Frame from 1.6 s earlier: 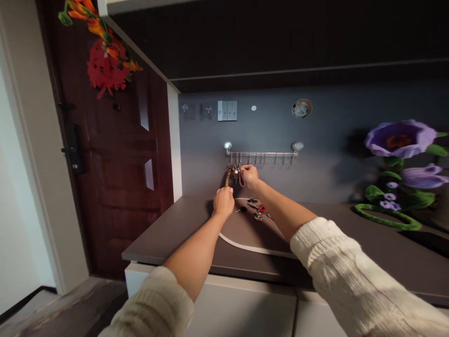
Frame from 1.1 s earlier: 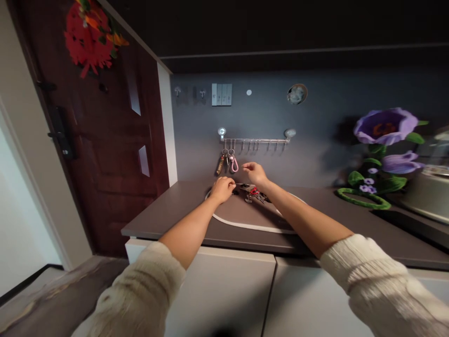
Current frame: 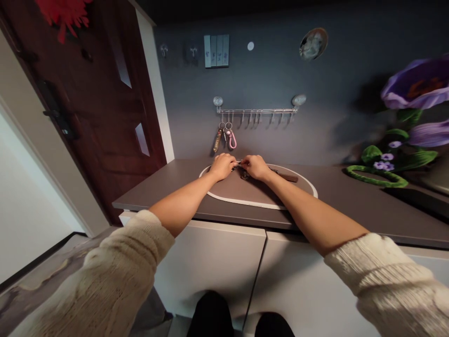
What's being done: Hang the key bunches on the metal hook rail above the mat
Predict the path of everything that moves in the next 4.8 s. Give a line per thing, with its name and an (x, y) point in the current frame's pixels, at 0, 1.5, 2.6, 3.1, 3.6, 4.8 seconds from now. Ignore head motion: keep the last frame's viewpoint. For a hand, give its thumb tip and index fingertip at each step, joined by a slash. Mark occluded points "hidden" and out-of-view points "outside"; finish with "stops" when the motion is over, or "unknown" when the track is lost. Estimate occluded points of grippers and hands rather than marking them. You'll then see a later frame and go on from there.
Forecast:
dark key bunch with metal rings: hidden (244, 167) (233, 127) (236, 130) (236, 132) (233, 129)
left hand: (235, 163)/(236, 165) (237, 155)/(239, 158) (230, 156)/(232, 161) (231, 156)/(232, 161) (232, 157)/(233, 161) (245, 172)/(250, 172)
right hand: (243, 165)/(240, 165) (242, 155)/(242, 157) (237, 122)/(235, 122) (237, 124)/(235, 125) (238, 128)/(235, 128) (255, 164)/(253, 166)

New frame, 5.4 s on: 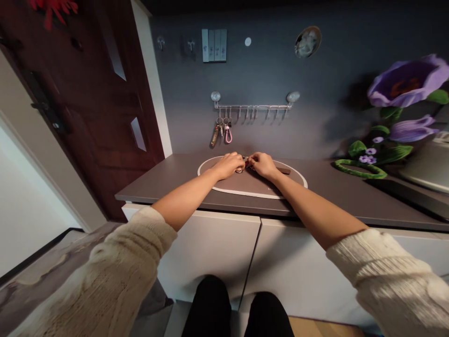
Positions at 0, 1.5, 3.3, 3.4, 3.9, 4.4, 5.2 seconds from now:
small silver key bunch: (245, 163) (239, 160) (241, 124) (239, 124) hidden hidden (239, 129)
left hand: (239, 168)/(241, 172) (237, 155)/(237, 157) (235, 155)/(235, 160) (236, 155)/(235, 160) (235, 155)/(235, 159) (233, 155)/(233, 159) (228, 159)/(229, 161)
right hand: (250, 160)/(247, 162) (240, 157)/(241, 159) (241, 114)/(242, 119) (239, 113)/(240, 117) unknown

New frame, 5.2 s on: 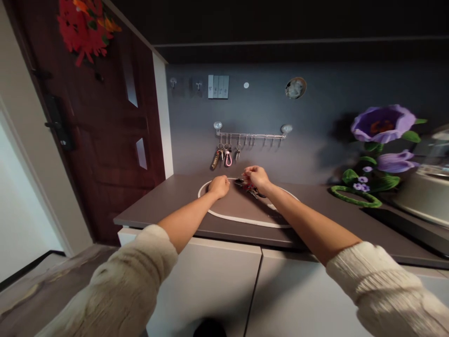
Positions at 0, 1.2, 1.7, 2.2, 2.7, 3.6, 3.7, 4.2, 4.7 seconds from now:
black-headed key bunch: (239, 182) (241, 183) (240, 181) (241, 181) (243, 181) (247, 149) (246, 148) (245, 150) (246, 153)
left hand: (228, 182)/(228, 184) (236, 178)/(238, 180) (237, 175)/(238, 175) (240, 175)/(240, 175) (242, 176)/(242, 176) (239, 178)/(240, 182) (239, 178)/(239, 182) stops
right hand: (247, 172)/(246, 170) (247, 184)/(243, 183) (247, 182)/(244, 180) (245, 177)/(245, 178) (245, 178)/(246, 180) (251, 146)/(252, 146) (251, 145)/(251, 144) (248, 146)/(247, 146) (249, 150)/(247, 150)

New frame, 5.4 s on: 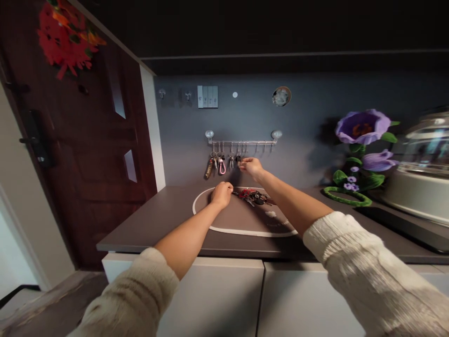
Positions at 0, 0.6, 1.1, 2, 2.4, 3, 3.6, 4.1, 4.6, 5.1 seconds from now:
small key ring with metal keys: hidden hidden (240, 194) (237, 190) (236, 189) (239, 187) (243, 182) (247, 160) (245, 154) (244, 158)
left hand: (230, 189)/(234, 190) (232, 195)/(237, 197) (235, 196)/(235, 197) (238, 188)/(240, 191) (235, 187)/(236, 188) (241, 187)/(239, 189) (238, 187)/(238, 191) stops
right hand: (240, 164)/(242, 161) (247, 183)/(246, 181) (246, 187)/(243, 185) (241, 188)/(238, 185) (239, 187)/(236, 185) (241, 182)/(241, 182) (244, 177)/(243, 177) (249, 155)/(249, 156) (249, 149)/(245, 149) (247, 153)/(245, 154)

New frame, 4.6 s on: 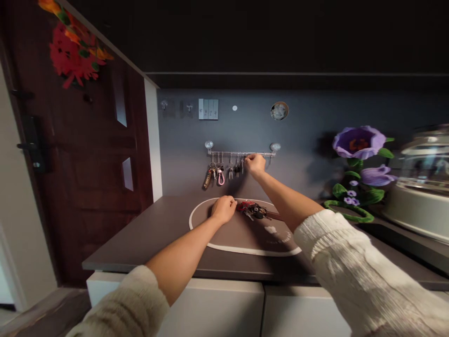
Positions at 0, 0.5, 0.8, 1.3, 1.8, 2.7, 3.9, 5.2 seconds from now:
left hand: (236, 202)/(236, 207) (236, 202)/(236, 207) (237, 202)/(236, 207) (237, 205)/(238, 208) (237, 207)/(239, 209) (237, 208)/(238, 208) (243, 199)/(244, 193) (235, 195)/(237, 195)
right hand: (247, 160)/(244, 160) (246, 165)/(243, 165) (245, 165)/(242, 166) (246, 168)/(244, 168) (252, 181)/(252, 182) (251, 202)/(248, 202) (243, 204)/(239, 199) (249, 194)/(246, 196)

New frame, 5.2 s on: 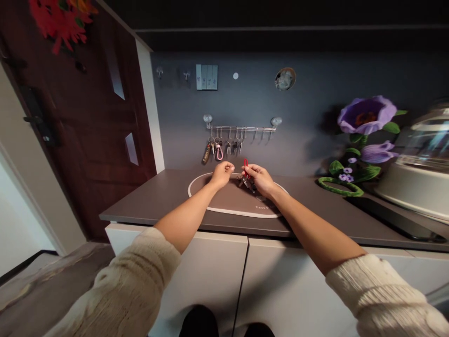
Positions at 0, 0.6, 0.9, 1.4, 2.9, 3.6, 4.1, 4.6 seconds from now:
key bunch with red strap: (245, 172) (255, 157) (255, 148) (246, 146) (243, 150) stops
left hand: (233, 168)/(235, 168) (235, 175)/(236, 178) (235, 176)/(236, 179) (235, 177)/(235, 180) (237, 175)/(237, 178) (241, 180)/(242, 181) stops
right hand: (245, 167)/(243, 169) (252, 149)/(251, 153) (254, 142)/(252, 143) (247, 139)/(245, 140) (248, 151)/(247, 149) (252, 178)/(251, 178) (251, 182)/(250, 183) (251, 175)/(250, 177)

